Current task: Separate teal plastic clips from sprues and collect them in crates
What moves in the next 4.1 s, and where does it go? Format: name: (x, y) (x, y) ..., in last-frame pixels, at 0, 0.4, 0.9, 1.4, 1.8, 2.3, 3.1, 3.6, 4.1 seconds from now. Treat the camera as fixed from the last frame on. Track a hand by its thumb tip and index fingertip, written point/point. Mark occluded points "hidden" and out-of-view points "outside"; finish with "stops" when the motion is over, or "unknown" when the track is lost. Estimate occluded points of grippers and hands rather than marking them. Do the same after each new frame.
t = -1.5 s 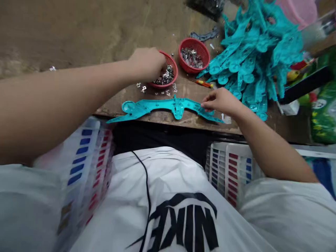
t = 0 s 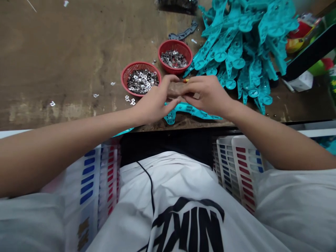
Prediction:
teal bow-shaped plastic piece: (171, 114) (171, 113) (171, 114) (169, 113) (167, 111) (159, 113) stops
small orange and yellow screwdriver: (185, 80) (185, 80) (185, 80) (189, 81) (190, 86) (188, 103) (183, 104) (188, 99) (193, 93)
left hand: (178, 108)/(184, 85) (169, 120)/(181, 110) (168, 119)/(180, 109) (173, 122)/(180, 112) (168, 112)/(172, 113) (170, 101)/(174, 97) (170, 109)/(172, 104) (167, 107)/(166, 109) (168, 108)/(173, 103)
right hand: (180, 97)/(177, 97) (183, 108)/(182, 108) (182, 109)/(181, 110) (186, 92)/(186, 90) (190, 89)/(187, 88) (188, 109)/(184, 106) (184, 108)/(179, 104) (187, 105)/(183, 104) (189, 93)/(187, 91)

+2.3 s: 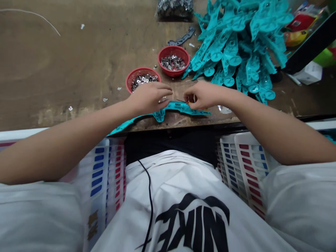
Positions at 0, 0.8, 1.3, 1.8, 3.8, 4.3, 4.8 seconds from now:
teal bow-shaped plastic piece: (160, 113) (162, 113) (165, 111) (162, 111) (156, 109) (155, 118) (156, 114)
small orange and yellow screwdriver: (187, 102) (183, 103) (187, 98) (192, 91) (186, 81) stops
left hand: (170, 100)/(174, 97) (171, 108)/(173, 105) (169, 107)/(168, 110) (170, 108)/(174, 104) (158, 108)/(168, 99) (166, 187)/(179, 179) (167, 163)/(177, 160)
right hand: (188, 108)/(185, 105) (184, 107)/(180, 104) (187, 104)/(184, 104) (188, 92)/(186, 90) unknown

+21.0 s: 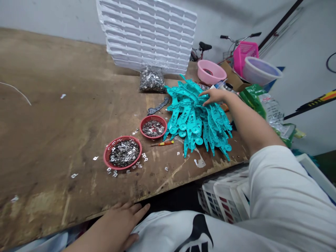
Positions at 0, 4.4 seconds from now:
bunch of teal plastic pieces: (200, 100) (277, 193)
left hand: (132, 236)/(151, 206) outside/(153, 230)
right hand: (202, 106)/(198, 97) (273, 195)/(287, 187)

